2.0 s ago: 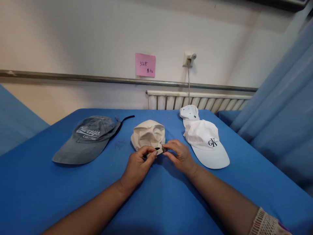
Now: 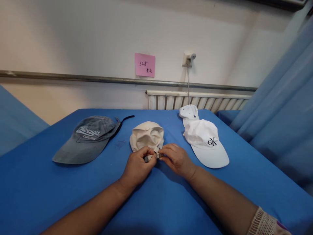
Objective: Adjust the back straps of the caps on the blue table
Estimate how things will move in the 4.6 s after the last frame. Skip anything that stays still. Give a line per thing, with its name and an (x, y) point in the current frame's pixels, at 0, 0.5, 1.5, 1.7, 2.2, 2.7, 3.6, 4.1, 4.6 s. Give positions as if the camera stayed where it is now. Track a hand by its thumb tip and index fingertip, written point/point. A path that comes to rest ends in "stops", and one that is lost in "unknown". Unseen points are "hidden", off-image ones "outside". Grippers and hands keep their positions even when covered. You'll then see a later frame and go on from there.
left hand: (155, 156)/(155, 158) (157, 155)/(158, 154) (155, 154)/(156, 153) (156, 154)/(156, 154) (156, 155)/(157, 156) (156, 155)/(157, 153) (158, 157)/(160, 152) (155, 154)/(157, 148) (156, 152)/(157, 148)
right hand: (161, 157)/(158, 154) (162, 156)/(159, 152) (162, 156)/(159, 152) (162, 156)/(159, 152) (161, 158)/(158, 154) (161, 157)/(158, 153) (162, 151)/(162, 149) (166, 145)/(166, 144) (161, 155)/(157, 146)

